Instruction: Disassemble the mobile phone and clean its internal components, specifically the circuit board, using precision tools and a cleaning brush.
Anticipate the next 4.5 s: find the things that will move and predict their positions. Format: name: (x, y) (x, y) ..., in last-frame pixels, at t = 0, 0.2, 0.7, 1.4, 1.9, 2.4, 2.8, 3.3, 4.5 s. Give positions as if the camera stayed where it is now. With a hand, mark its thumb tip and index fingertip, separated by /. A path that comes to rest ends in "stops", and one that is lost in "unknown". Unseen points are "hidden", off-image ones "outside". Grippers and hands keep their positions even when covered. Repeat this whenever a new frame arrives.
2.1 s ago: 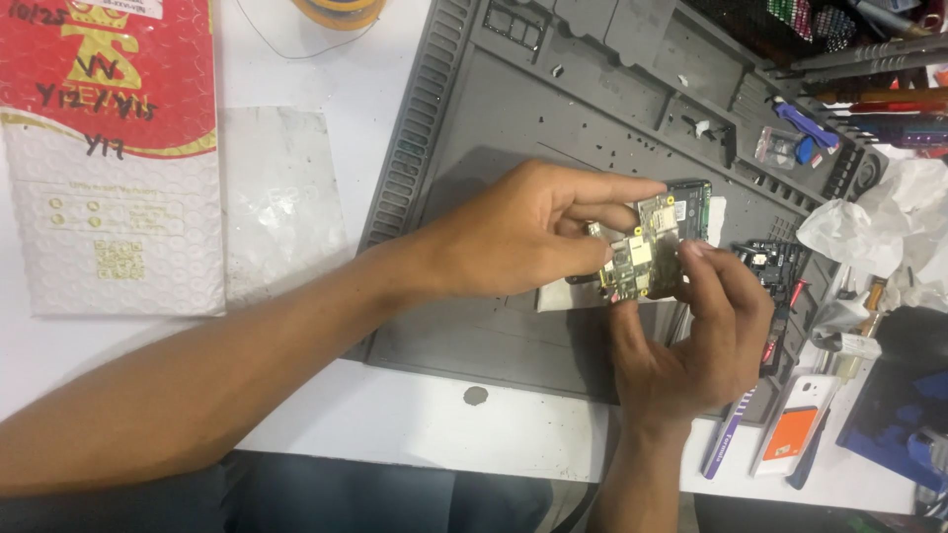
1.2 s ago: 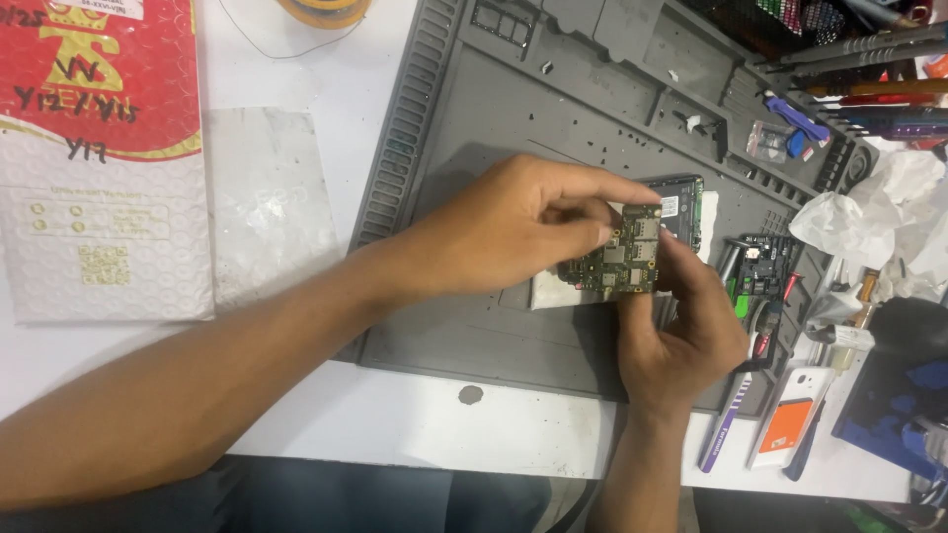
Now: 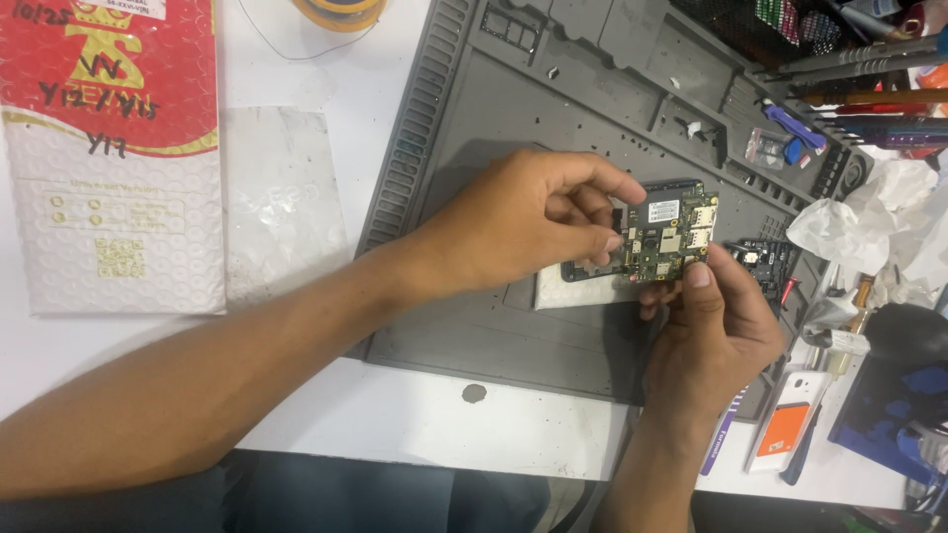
green phone circuit board: (671, 241) (667, 244) (686, 241) (662, 248) (664, 239) (651, 245) (617, 239) (652, 229) (610, 242)
left hand: (616, 246)/(643, 205) (614, 239)/(639, 210) (598, 198)/(635, 179) (611, 239)/(641, 221) (607, 214)/(645, 191) (566, 124)/(595, 117) (551, 79)/(581, 72) (601, 207)/(635, 178) (580, 189)/(580, 198)
right hand: (696, 269)/(704, 247) (690, 272)/(701, 253) (709, 273)/(717, 252) (677, 270)/(692, 257) (683, 273)/(694, 260) (675, 273)/(686, 253) (645, 272)/(656, 249) (667, 265)/(677, 251) (646, 259)/(646, 244)

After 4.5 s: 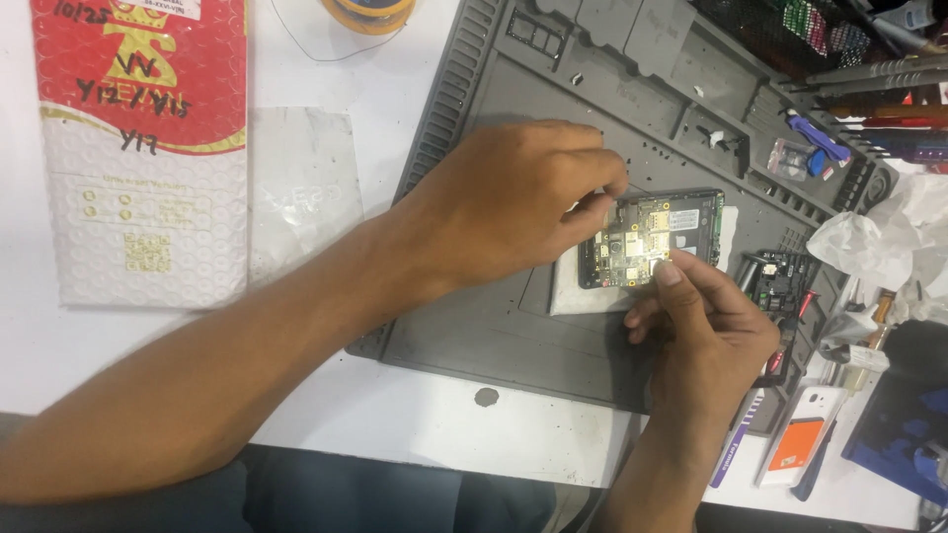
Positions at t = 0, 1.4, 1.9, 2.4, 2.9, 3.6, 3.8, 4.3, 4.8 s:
green phone circuit board: (631, 246) (625, 247) (627, 246) (626, 247) (623, 248) (705, 237) (704, 239) (727, 240) (785, 253)
opened phone chassis with stickers: (652, 238) (652, 238) (652, 238) (652, 238) (652, 238) (646, 228) (646, 230) (647, 230) (639, 263)
left hand: (604, 192)/(603, 201) (560, 218)/(572, 242) (560, 221)/(615, 227) (561, 215)/(601, 231) (560, 214)/(568, 245) (560, 243)/(586, 236) (565, 245)/(599, 220) (580, 275)/(601, 193) (573, 301)/(650, 205)
right hand: (666, 264)/(667, 250) (652, 263)/(658, 252) (656, 263)/(660, 250) (660, 265)/(663, 250) (657, 263)/(665, 247) (736, 267)/(736, 257) (733, 268)/(735, 259) (748, 270)/(751, 258) (802, 285)/(803, 279)

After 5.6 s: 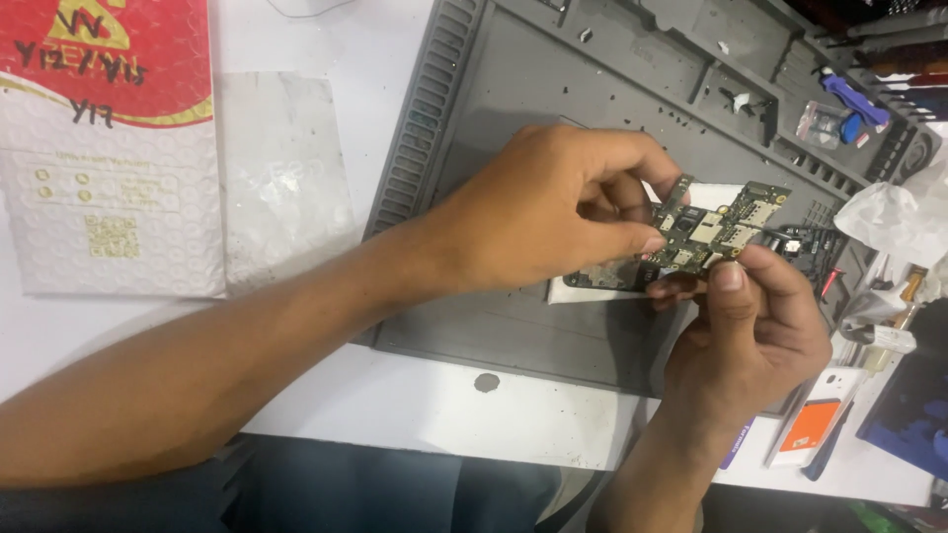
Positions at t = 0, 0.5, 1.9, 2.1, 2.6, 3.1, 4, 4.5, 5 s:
green phone circuit board: (711, 230) (704, 220) (692, 213) (704, 226) (702, 239) (702, 232) (711, 224) (690, 193) (689, 277)
white and purple toothbrush: (739, 437) (739, 437) (739, 437) (739, 437) (739, 437) (739, 437) (739, 437) (739, 437) (771, 383)
left hand: (660, 248)/(680, 200) (660, 216)/(686, 184) (670, 226)/(705, 197) (671, 235)/(713, 200) (674, 245)/(675, 261) (674, 220)/(677, 260) (690, 243)/(715, 207) (663, 204)/(694, 169) (672, 287)/(703, 252)
right hand: (728, 268)/(739, 254) (696, 269)/(713, 248) (695, 215)/(719, 206) (698, 233)/(725, 227) (693, 237)/(714, 240) (696, 235)/(798, 189) (755, 352)/(781, 354) (740, 354)/(746, 351) (764, 394)/(783, 388)

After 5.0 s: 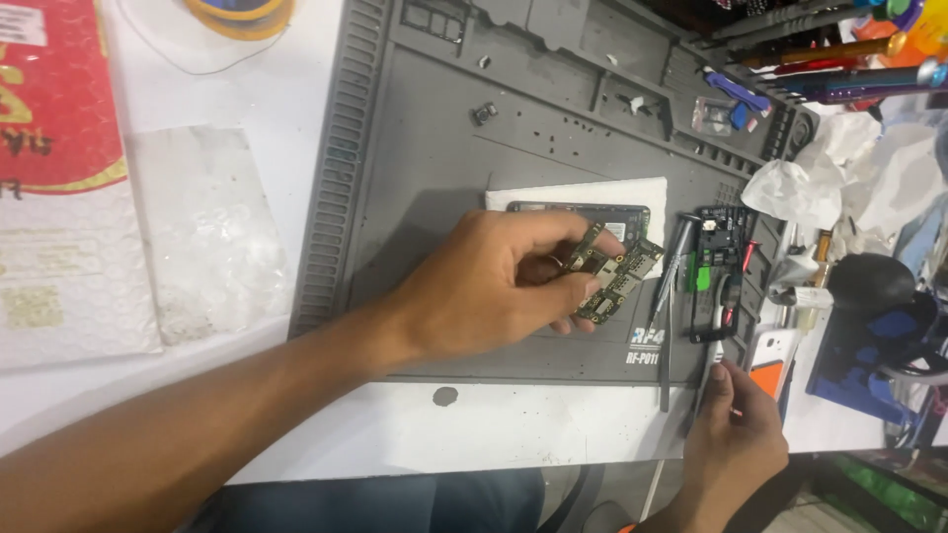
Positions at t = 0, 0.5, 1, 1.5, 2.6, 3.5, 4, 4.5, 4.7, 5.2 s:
green phone circuit board: (613, 274) (605, 223) (589, 209) (590, 220) (586, 209) (639, 192) (616, 200) (613, 194) (617, 181) (612, 189)
black plastic phone midframe: (720, 274) (774, 266) (780, 262) (769, 257) stops
white and purple toothbrush: (715, 360) (792, 312) (827, 337) hidden hidden (741, 261) (747, 249) (804, 239) (767, 254) (806, 226)
left hand: (599, 285)/(624, 249) (592, 222)/(608, 201) (576, 207)/(595, 190) (578, 219)/(600, 200) (592, 218)/(603, 211) (625, 190)/(642, 178) (601, 198)/(619, 159) (599, 191)/(614, 134) (602, 186)/(614, 127) (594, 193)/(616, 135)
right hand: (722, 372)/(738, 364) (767, 326)/(816, 326) (809, 357)/(831, 344) unknown

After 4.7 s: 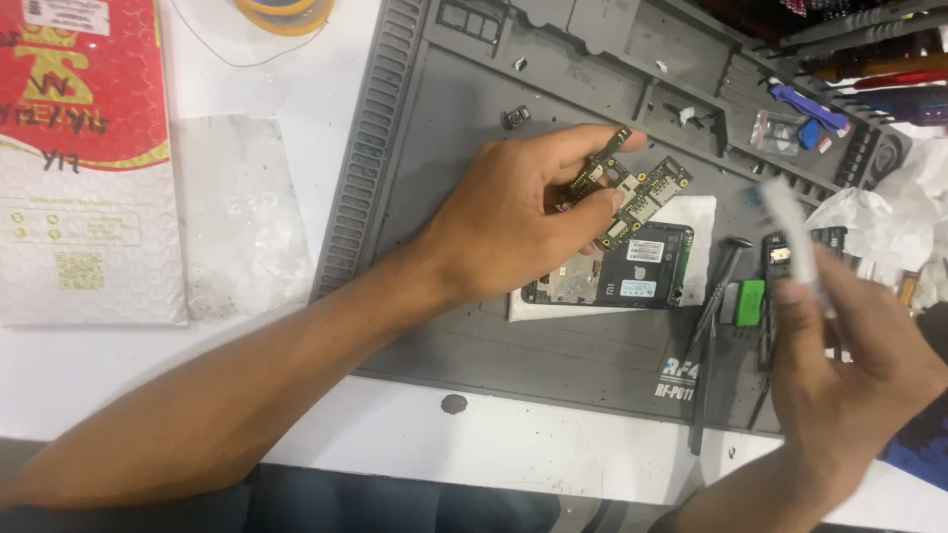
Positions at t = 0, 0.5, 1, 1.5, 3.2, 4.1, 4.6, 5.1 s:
green phone circuit board: (634, 192) (629, 202) (619, 205) (615, 201) (608, 207) (600, 217) (595, 213) (591, 210)
white and purple toothbrush: (807, 284) (856, 256) (852, 261) (855, 250) hidden hidden hidden hidden
left hand: (615, 197)/(636, 136) (608, 204)/(638, 145) (603, 202)/(631, 147) (601, 198)/(628, 145) (605, 211)/(643, 172) (605, 214)/(639, 188) (601, 210)/(616, 208) (600, 211)/(614, 205)
right hand: (799, 287)/(815, 254) (814, 289)/(812, 261) (841, 245)/(844, 233) (860, 246)/(848, 232) unknown

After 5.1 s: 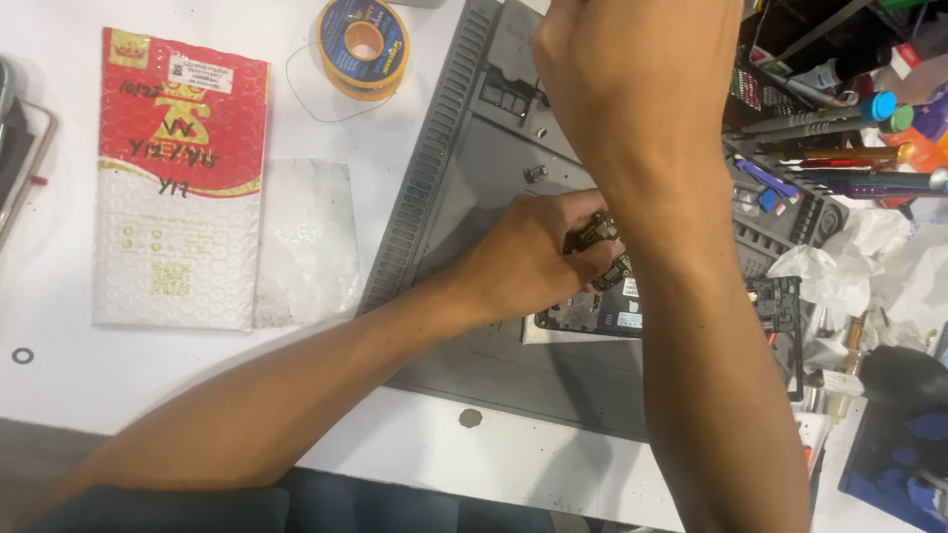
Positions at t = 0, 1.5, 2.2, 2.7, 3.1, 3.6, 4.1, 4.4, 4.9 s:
green phone circuit board: (604, 247) (629, 203) (632, 207) (633, 209) (628, 199) (626, 202) (627, 202) (631, 211) (633, 209)
white and purple toothbrush: hidden (756, 249) (781, 234) (774, 244) (719, 272) (747, 280) (762, 270) (760, 263) (768, 254)
left hand: (612, 248)/(623, 245) (613, 214)/(635, 173) (606, 217)/(628, 167) (612, 216)/(625, 164) (607, 212)/(616, 158) (608, 210)/(622, 163) (607, 213)/(617, 165) (614, 219)/(619, 158) (612, 243)/(624, 143)
right hand: outside/(570, 38) (753, 254)/(749, 242) (775, 233)/(772, 217) (769, 245)/(758, 230) (740, 258)/(722, 250) (762, 265)/(754, 257) (748, 273)/(743, 257) (757, 271)/(753, 248) (770, 262)/(738, 244)

